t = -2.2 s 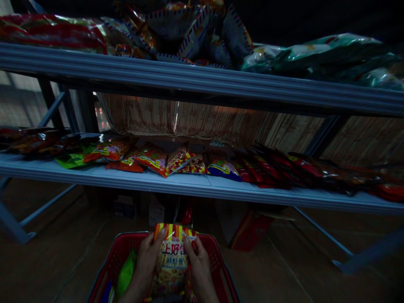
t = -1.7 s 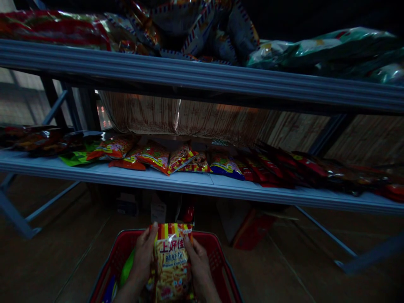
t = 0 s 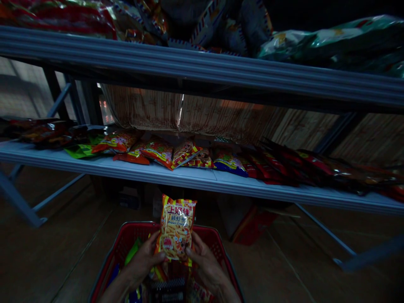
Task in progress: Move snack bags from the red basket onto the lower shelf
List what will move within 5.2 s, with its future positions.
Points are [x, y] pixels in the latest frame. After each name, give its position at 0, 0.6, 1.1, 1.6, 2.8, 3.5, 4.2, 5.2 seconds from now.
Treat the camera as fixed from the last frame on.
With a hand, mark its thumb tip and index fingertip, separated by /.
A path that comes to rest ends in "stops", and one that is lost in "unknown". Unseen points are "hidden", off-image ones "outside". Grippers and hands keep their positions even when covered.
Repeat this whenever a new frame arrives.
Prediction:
yellow prawn cracker bag: [176, 229] [175, 232] [167, 226] [174, 233] [174, 232] [169, 264] [177, 254] [168, 233]
left hand: [166, 253]/[169, 229] [162, 242]/[161, 233] [169, 245]/[157, 227] unknown
right hand: [188, 250]/[184, 227] [185, 251]/[184, 227] [173, 266]/[169, 240] [191, 239]/[183, 230] [190, 241]/[186, 232] [180, 270]/[173, 245] [186, 260]/[180, 239] [178, 258]/[177, 233]

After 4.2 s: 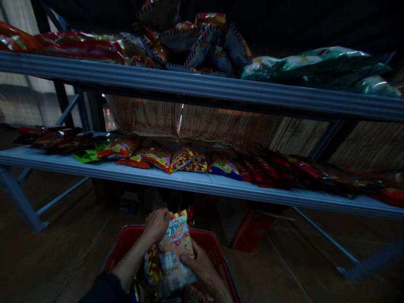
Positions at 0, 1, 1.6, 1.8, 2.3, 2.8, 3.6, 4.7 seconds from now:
yellow prawn cracker bag: [174, 252] [166, 232] [168, 241] [170, 239] [171, 239] [174, 235] [217, 164] [212, 155]
left hand: [170, 212]/[171, 220] [174, 238]/[160, 226] [162, 238]/[160, 226] [166, 247]/[164, 231] [161, 257]/[165, 238] [160, 254]/[168, 231] [206, 170]/[199, 165] [200, 162]/[200, 157]
right hand: [182, 256]/[177, 239] [175, 256]/[174, 232] [182, 247]/[178, 236] [183, 245]/[180, 234] [185, 259]/[177, 240] [192, 255]/[179, 233] [228, 177]/[222, 171] [222, 158]/[223, 155]

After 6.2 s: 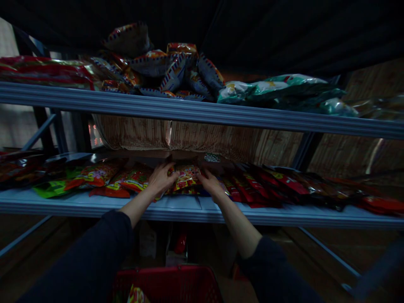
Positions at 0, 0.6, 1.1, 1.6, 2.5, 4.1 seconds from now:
yellow prawn cracker bag: [186, 177] [183, 177] [184, 178] [188, 177] [194, 180] [194, 174]
left hand: [178, 173]/[176, 164] [179, 166]/[182, 167] [177, 168]/[178, 165] [176, 167]/[176, 163] [190, 178]/[195, 172] unknown
right hand: [199, 173]/[200, 168] [187, 172]/[187, 166] [189, 174]/[189, 165] [201, 166]/[198, 169] [203, 170]/[200, 176] unknown

